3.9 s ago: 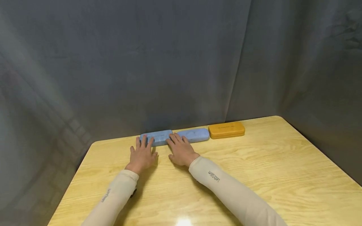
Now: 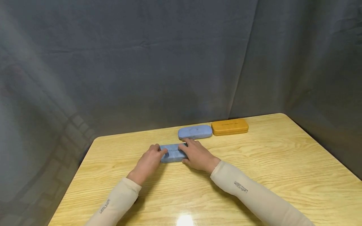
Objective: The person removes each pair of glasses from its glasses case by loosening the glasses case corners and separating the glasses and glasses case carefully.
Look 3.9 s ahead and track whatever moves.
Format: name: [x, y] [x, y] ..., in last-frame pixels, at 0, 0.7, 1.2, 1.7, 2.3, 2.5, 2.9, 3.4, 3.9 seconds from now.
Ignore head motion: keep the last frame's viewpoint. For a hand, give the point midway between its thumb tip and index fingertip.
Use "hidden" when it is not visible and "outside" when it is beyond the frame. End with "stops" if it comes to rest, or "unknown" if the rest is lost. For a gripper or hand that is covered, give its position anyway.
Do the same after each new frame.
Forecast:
blue rectangular glasses case: [174, 153] [187, 157] [192, 158] [195, 162] [194, 164] stops
left hand: [164, 157] [178, 162] [184, 167] stops
right hand: [182, 157] [197, 162] [204, 164] [208, 167] [208, 169] [207, 170] [207, 168] [206, 167] [206, 165]

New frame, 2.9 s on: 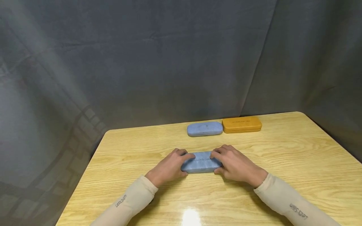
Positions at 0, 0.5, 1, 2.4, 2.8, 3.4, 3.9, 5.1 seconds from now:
left hand: [194, 167] [194, 167] [194, 166] [193, 164] [194, 159] [194, 158] stops
right hand: [216, 167] [215, 166] [214, 163] [214, 152] [213, 146] [208, 158] [205, 159] [205, 157]

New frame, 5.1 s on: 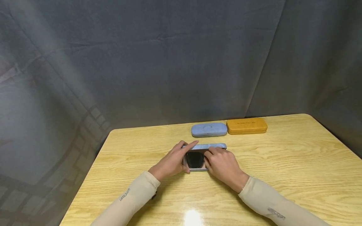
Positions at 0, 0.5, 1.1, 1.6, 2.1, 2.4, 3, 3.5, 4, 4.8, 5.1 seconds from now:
black sunglasses: [202, 159] [203, 159] [202, 162] [200, 166] [195, 174] [191, 178] [182, 189] [176, 193] [174, 197] stops
left hand: [197, 157] [196, 156] [194, 154] [191, 149] [195, 153] stops
right hand: [209, 158] [208, 158] [206, 161] [205, 166] [200, 174] [195, 178] [185, 190] [180, 194] [178, 197] [177, 198] [177, 189]

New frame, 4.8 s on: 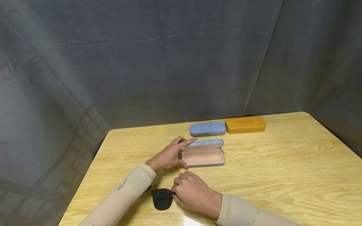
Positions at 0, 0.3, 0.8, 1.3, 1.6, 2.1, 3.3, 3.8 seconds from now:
right hand: [176, 198] [176, 189] [205, 162] [214, 144] [213, 140] [209, 143] [208, 149] [207, 152]

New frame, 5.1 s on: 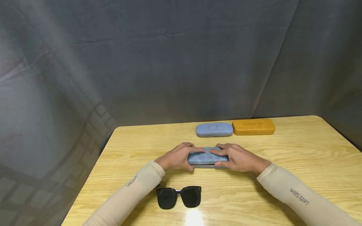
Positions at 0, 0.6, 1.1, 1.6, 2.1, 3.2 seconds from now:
blue rectangular glasses case: [208, 157] [207, 158] [208, 158] [209, 158] [201, 155] [186, 147]
left hand: [203, 162] [203, 163] [201, 163] [202, 162] [194, 160] [179, 150]
right hand: [214, 159] [215, 162] [219, 163] [220, 164] [212, 160] [195, 151]

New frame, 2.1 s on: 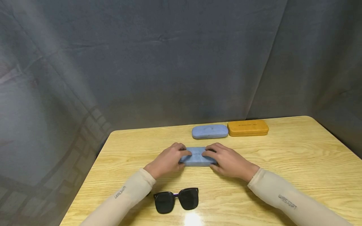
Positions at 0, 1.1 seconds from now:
blue rectangular glasses case: [197, 156] [182, 149]
left hand: [190, 162] [175, 153]
right hand: [208, 161] [191, 153]

